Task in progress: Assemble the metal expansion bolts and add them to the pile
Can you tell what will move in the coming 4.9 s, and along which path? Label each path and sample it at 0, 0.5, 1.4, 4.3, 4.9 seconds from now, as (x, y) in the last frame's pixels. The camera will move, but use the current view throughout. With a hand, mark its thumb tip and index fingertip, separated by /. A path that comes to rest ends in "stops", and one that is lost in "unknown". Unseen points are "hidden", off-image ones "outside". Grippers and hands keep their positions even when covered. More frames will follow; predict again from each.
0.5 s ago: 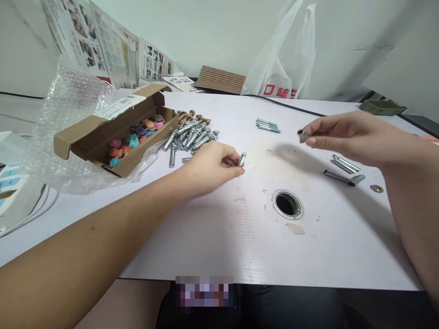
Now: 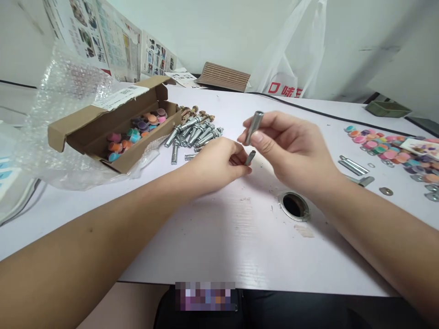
silver metal sleeve: (254, 128) (250, 138) (254, 150) (249, 163) (249, 162)
left hand: (250, 171)/(247, 172) (250, 170)/(246, 173) (248, 170)/(247, 173) (265, 160)/(254, 166) (264, 162)/(252, 168)
right hand: (244, 131)/(244, 132) (241, 154)/(246, 141) (245, 163)/(253, 157) (372, 148)/(380, 146) unknown

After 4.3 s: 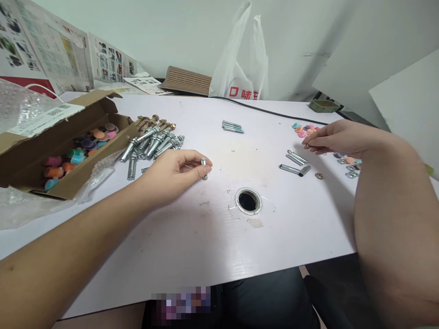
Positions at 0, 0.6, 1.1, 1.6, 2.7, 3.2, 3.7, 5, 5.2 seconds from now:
left hand: (216, 167)/(211, 172) (215, 168)/(209, 174) (215, 167)/(207, 174) (214, 167)/(204, 177) (215, 173)/(210, 175) (215, 172)/(211, 175) (214, 173)/(210, 175) (209, 178)/(205, 182) (212, 178)/(207, 181)

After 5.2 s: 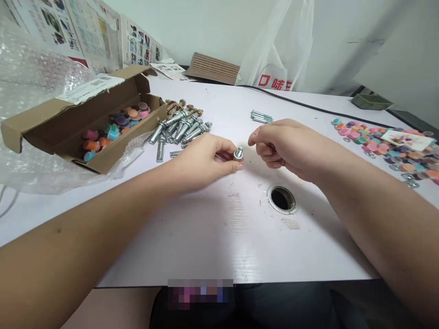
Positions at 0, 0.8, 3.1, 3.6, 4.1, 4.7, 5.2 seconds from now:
silver hex nut: hidden hidden hidden hidden (295, 127) (242, 145) (242, 148)
left hand: (245, 167)/(238, 170) (243, 169)/(239, 170) (243, 167)/(240, 168) (244, 167)/(240, 169) (243, 170)/(238, 171) (241, 171)/(235, 172) (240, 171)/(228, 173)

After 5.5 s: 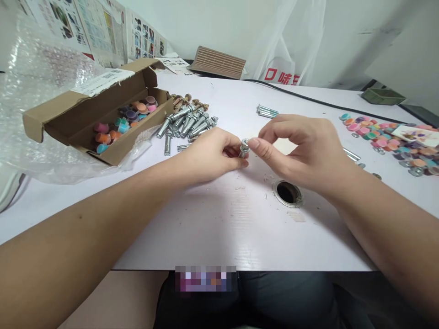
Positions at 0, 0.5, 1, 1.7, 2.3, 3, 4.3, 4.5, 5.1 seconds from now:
silver threaded bolt: (244, 150) (246, 150) (243, 151) (233, 129) hidden hidden hidden hidden hidden
silver metal sleeve: (244, 154) (245, 154) (242, 154) (231, 135) hidden hidden hidden hidden hidden
small silver washer: (244, 149) (247, 148) (244, 150) (234, 128) hidden hidden hidden hidden hidden
silver hex nut: (246, 143) (248, 144) (244, 146) (234, 124) hidden hidden hidden hidden hidden
silver threaded bolt: (271, 115) (271, 115) (271, 115) (271, 115) (269, 116) (268, 119) (242, 142) (245, 146) (240, 141)
left hand: (248, 165)/(243, 167) (249, 165)/(242, 169) (249, 164)/(243, 167) (237, 142)/(232, 146) (179, 111)/(176, 104) (190, 110)/(185, 96) (240, 146)/(244, 147) (240, 151)/(242, 152) (236, 154)/(232, 157)
right hand: (248, 147)/(262, 154) (257, 141)/(255, 138) (262, 135)/(287, 169) unknown

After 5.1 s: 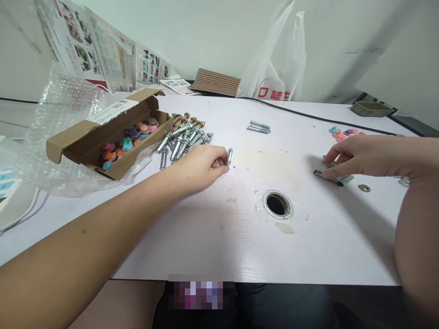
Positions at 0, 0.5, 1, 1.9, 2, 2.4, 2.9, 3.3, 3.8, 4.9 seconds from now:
silver metal sleeve: hidden (269, 145) (239, 137) (244, 145) (243, 144) (240, 142) (235, 148) (233, 155) hidden (229, 155)
left hand: (227, 167)/(224, 170) (225, 167)/(225, 171) (227, 168)/(224, 173) (227, 168)/(223, 173) (227, 168)/(223, 173) (227, 168)/(224, 173) (228, 167)/(227, 172) (227, 169)/(221, 174) (238, 157)/(232, 164) (230, 163)/(230, 167)

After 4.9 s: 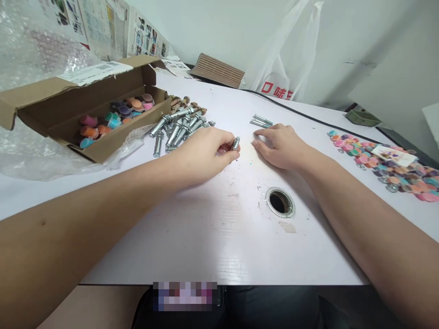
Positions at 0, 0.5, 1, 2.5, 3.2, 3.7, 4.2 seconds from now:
right hand: (254, 141)/(253, 136) (298, 132)/(306, 121) (353, 154)/(359, 152) (370, 162)/(391, 169) (360, 164)/(371, 174) (367, 167)/(382, 178) (251, 125)/(283, 141)

